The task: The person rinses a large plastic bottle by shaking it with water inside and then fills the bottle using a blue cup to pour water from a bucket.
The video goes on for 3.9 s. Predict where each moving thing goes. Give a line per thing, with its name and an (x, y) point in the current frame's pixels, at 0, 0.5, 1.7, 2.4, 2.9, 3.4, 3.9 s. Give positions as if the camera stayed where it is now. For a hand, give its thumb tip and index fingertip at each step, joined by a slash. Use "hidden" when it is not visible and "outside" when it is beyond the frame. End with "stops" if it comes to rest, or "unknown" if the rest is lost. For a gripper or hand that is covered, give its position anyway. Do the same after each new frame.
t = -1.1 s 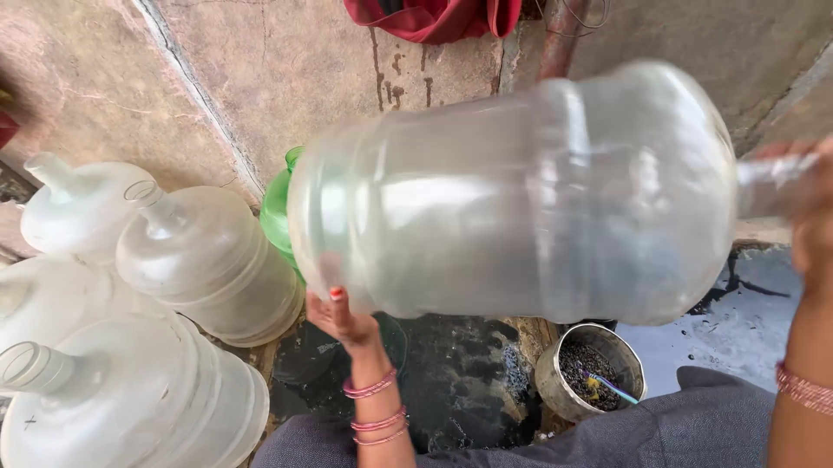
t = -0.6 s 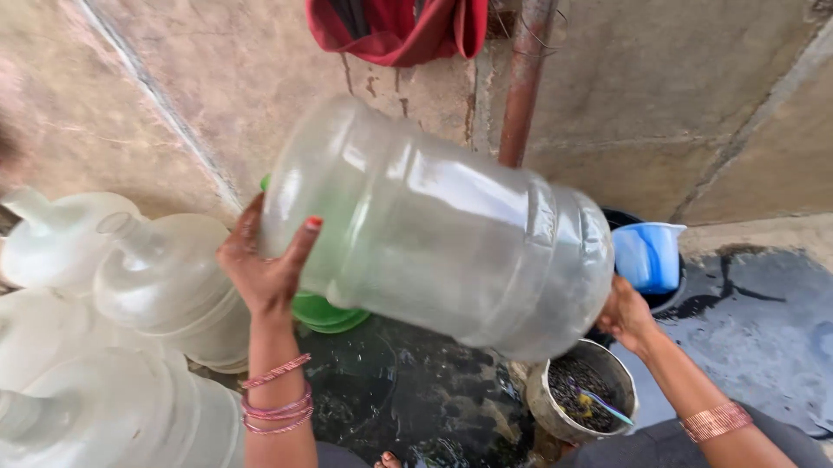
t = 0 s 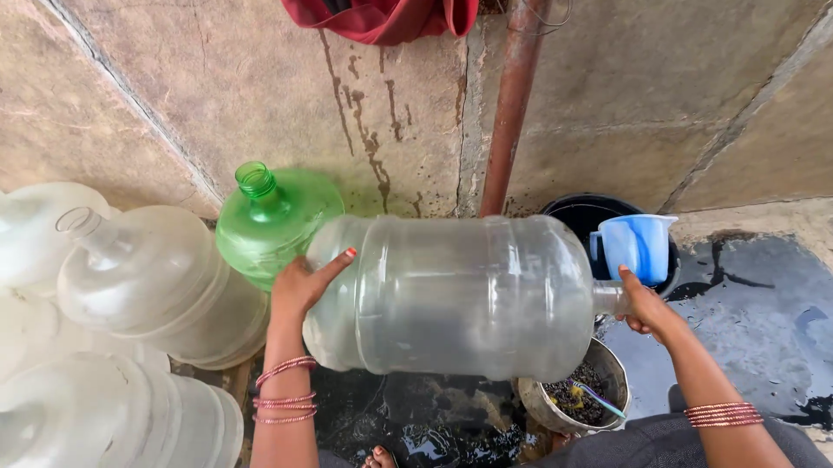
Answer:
large clear plastic water bottle: (453, 296) (450, 230) (493, 207) (420, 97) (420, 147) (474, 130) (465, 113)
left hand: (348, 254)/(310, 256) (267, 263)/(268, 220) (453, 286)/(372, 153) (471, 283)/(448, 262) (443, 286)/(430, 266) (437, 298)/(436, 284) (407, 290)/(421, 284)
right hand: (625, 267)/(619, 311) (671, 228)/(650, 225) (518, 290)/(501, 278) (467, 262)/(450, 256) (433, 287)/(441, 260) (444, 294)/(455, 268) (452, 268)/(456, 234)

